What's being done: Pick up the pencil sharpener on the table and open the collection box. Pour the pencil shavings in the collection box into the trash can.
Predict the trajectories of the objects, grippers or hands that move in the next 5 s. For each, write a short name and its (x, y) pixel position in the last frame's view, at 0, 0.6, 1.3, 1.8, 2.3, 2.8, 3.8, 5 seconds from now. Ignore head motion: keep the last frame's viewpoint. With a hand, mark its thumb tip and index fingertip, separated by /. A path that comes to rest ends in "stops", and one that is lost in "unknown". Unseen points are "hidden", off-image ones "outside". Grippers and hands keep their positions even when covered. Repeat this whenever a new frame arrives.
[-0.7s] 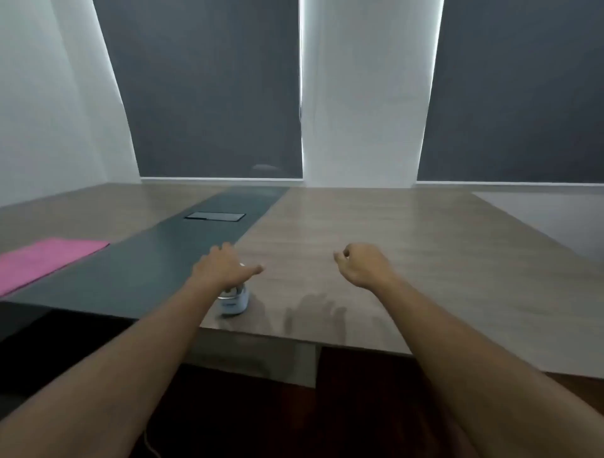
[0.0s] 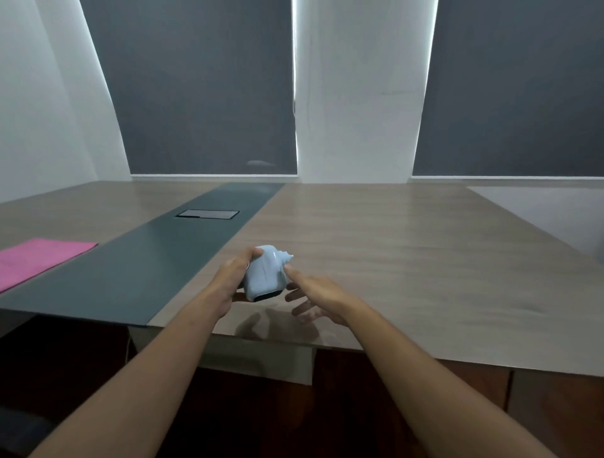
light blue pencil sharpener: (265, 273) (292, 269) (317, 284) (325, 291) stops
translucent blue collection box: hidden (327, 279) (380, 281) (525, 327) outside outside outside outside
left hand: (261, 251)/(264, 256) (290, 251)/(293, 253) (325, 284)/(310, 266) (464, 295)/(454, 277) outside outside outside outside/(599, 386)
right hand: (286, 265)/(286, 288) (336, 266)/(329, 279) (390, 275)/(389, 275) (551, 330)/(535, 318) outside outside outside outside

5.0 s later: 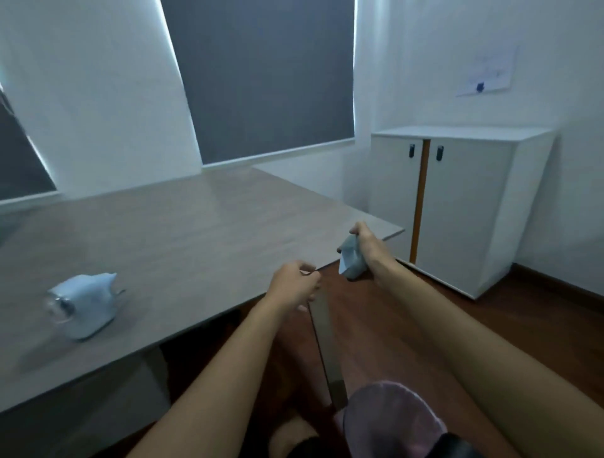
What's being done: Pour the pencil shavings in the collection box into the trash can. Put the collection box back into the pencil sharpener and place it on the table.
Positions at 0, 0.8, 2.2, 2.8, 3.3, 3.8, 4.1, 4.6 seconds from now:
light blue pencil sharpener: (83, 305) (72, 303) (91, 281) outside outside outside stops
translucent blue collection box: (352, 258) (139, 261) hidden hidden hidden hidden hidden hidden
left hand: (317, 277)/(316, 270) (81, 279)/(37, 269) (70, 261)/(72, 268) outside outside outside (101, 285)/(68, 275) (129, 299)/(99, 292)
right hand: (350, 227)/(340, 249) (132, 240)/(141, 253) (118, 255)/(111, 279) (27, 301)/(32, 318) (47, 299)/(46, 317) (88, 270)/(97, 278) (147, 273)/(168, 256) (160, 283)/(185, 261)

